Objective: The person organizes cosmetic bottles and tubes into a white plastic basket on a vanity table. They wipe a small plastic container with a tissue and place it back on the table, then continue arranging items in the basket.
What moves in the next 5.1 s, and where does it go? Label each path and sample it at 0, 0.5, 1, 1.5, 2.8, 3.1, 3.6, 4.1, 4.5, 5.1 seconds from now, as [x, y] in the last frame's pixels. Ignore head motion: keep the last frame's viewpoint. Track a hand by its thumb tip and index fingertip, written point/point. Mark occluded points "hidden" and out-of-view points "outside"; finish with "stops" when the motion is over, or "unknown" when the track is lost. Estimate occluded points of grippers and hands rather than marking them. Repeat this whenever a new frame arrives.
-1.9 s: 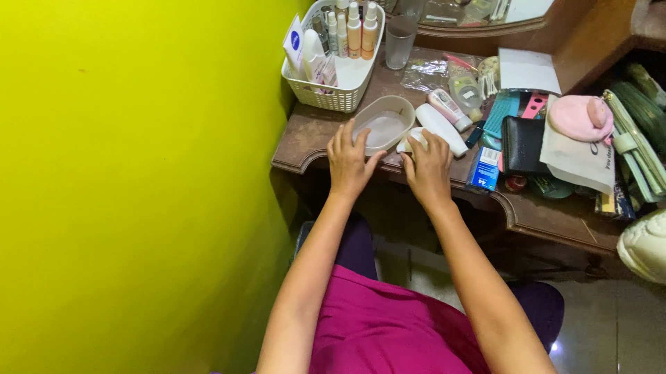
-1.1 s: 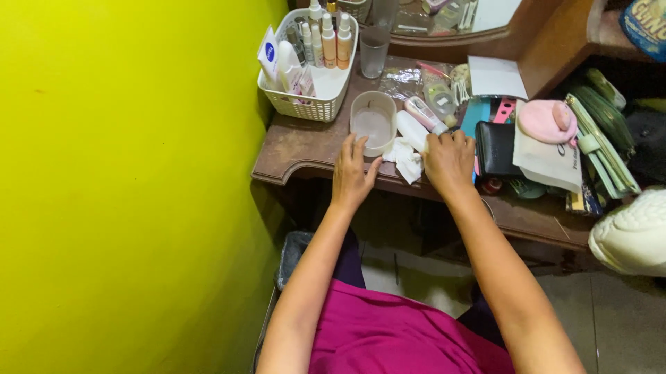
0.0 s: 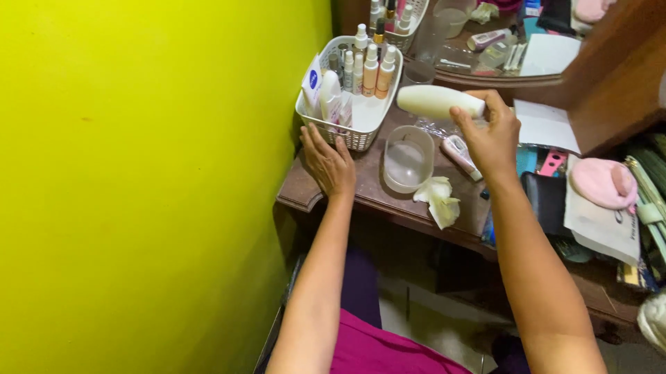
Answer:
plain white lotion bottle: [438, 102] [385, 88] [350, 82] hidden [365, 100] [356, 99] [356, 99] [356, 99] [356, 99] [372, 94]
left hand: [339, 138]/[310, 124] [344, 138]/[312, 122] [345, 136]/[312, 120] [346, 136]/[316, 117] [353, 136]/[334, 114] [352, 136]/[337, 113] [352, 137]/[339, 115] [353, 136]/[337, 113] [352, 136]/[335, 114] [354, 136]/[341, 114]
right hand: [452, 114]/[465, 98] [396, 96]/[408, 80] [358, 88]/[357, 74] [340, 85]/[331, 73] [373, 85]/[368, 74] [345, 69]/[342, 57] [327, 102]/[324, 87] [331, 92]/[312, 75] [371, 70]/[348, 44] [370, 88]/[367, 81]

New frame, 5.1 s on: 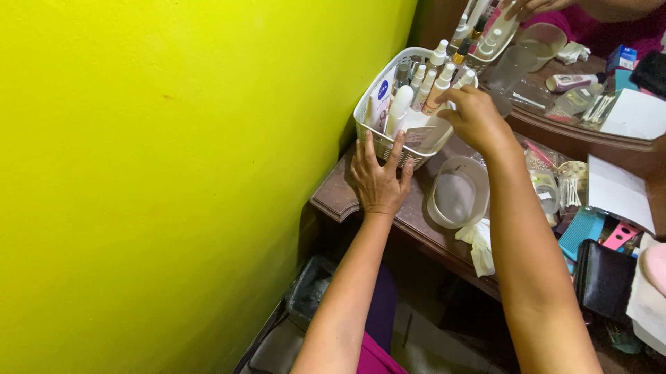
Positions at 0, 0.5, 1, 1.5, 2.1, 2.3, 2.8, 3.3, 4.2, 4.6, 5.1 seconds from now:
plain white lotion bottle: [443, 121] [425, 125] [409, 130] stops
pale pink tube with white cap: [524, 204] [524, 204] [524, 204] [524, 204] [524, 204] [524, 204] [524, 204] [524, 204] [531, 203] [497, 146] [440, 146]
slim tube with pink cap: [420, 137] [420, 137] [430, 140] [452, 130] [454, 105] stops
left hand: [411, 160]/[404, 134] [412, 162]/[408, 135] [412, 161]/[406, 135] [413, 162]/[403, 134] [416, 162]/[397, 131] [416, 163]/[397, 131] [416, 165]/[394, 134] [438, 187]/[430, 154] [414, 170]/[396, 142] [422, 174]/[404, 144] [429, 181]/[404, 145]
right hand: [440, 112]/[438, 104] [411, 128]/[408, 120] [424, 140]/[422, 128] [456, 110]/[446, 114] [479, 86]/[465, 92] [473, 100]/[456, 92] [446, 147]/[442, 129] [508, 252]/[503, 235] [542, 202]/[549, 193] [521, 151]/[527, 134] [452, 146]/[448, 133]

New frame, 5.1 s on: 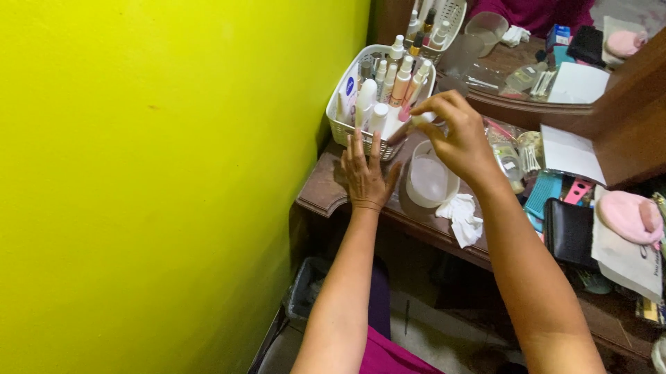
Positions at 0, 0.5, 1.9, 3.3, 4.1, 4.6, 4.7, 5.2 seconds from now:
pale pink tube with white cap: [408, 127] [383, 146] [375, 144] [397, 126] [398, 125] [398, 124] [399, 125] [392, 124]
left hand: [404, 163]/[377, 132] [393, 158]/[373, 154] [385, 154]/[365, 152] [384, 153]/[364, 130] [385, 153]/[368, 129] stops
right hand: [418, 125]/[413, 114] [384, 141]/[380, 127] [380, 132]/[383, 105] [392, 115]/[391, 95] [374, 127]/[377, 114] [398, 126]/[397, 106] [395, 129]/[393, 112] [386, 124]/[388, 112]

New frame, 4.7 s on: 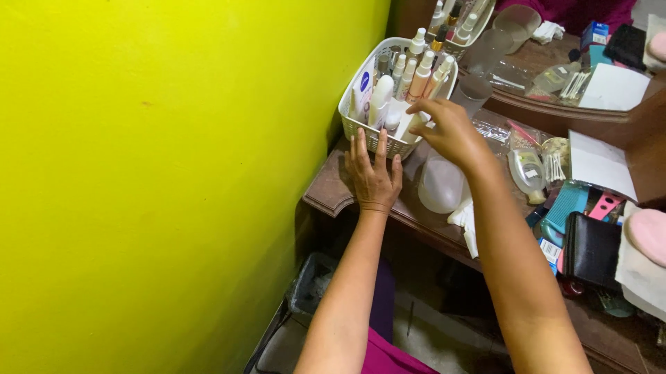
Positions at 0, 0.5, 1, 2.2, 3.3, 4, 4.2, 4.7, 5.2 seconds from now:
small clear bottle with yellowish cap: [527, 171] [527, 171] [527, 171] [531, 170] [510, 172] [497, 169] stops
right hand: [411, 130]/[410, 112] [401, 125]/[404, 113] [450, 160]/[454, 143] [510, 205]/[519, 185] [498, 199]/[495, 195] [495, 199]/[490, 196] [494, 199]/[489, 195] [492, 207]/[486, 194] [493, 205]/[487, 194]

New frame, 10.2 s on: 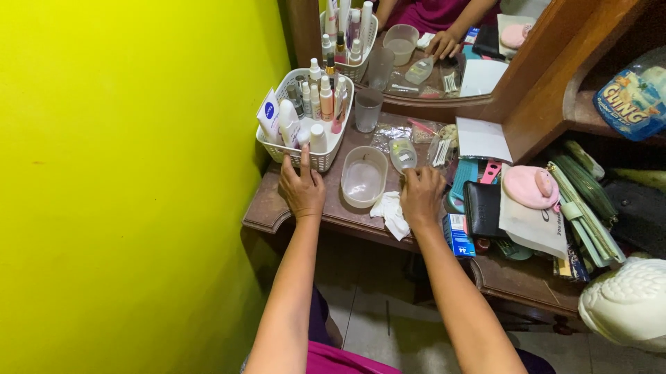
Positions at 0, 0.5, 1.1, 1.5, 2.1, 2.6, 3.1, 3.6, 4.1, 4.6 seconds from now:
white plastic basket: [306, 128] [306, 128] [306, 128] [306, 128] [307, 130] [300, 150] [296, 166] stops
clear oval plastic container: [363, 177] [363, 177] [363, 177] [363, 177] [363, 177] [363, 177] [363, 177] [363, 177] [364, 176] [371, 165]
left hand: [312, 172]/[305, 147] [312, 172]/[305, 147] [314, 169]/[304, 146] [320, 168]/[311, 148] [307, 155]/[307, 154] [292, 182]/[295, 179] [289, 206]/[295, 203] [294, 215]/[293, 211] [365, 218]/[355, 200] [372, 187]/[354, 168]
right hand: [410, 182]/[403, 175] [404, 179]/[411, 166] [405, 181]/[410, 169] [406, 172]/[408, 167] [379, 214]/[377, 210] [387, 216]/[381, 213] [389, 218]/[383, 215] [388, 217]/[384, 214] stops

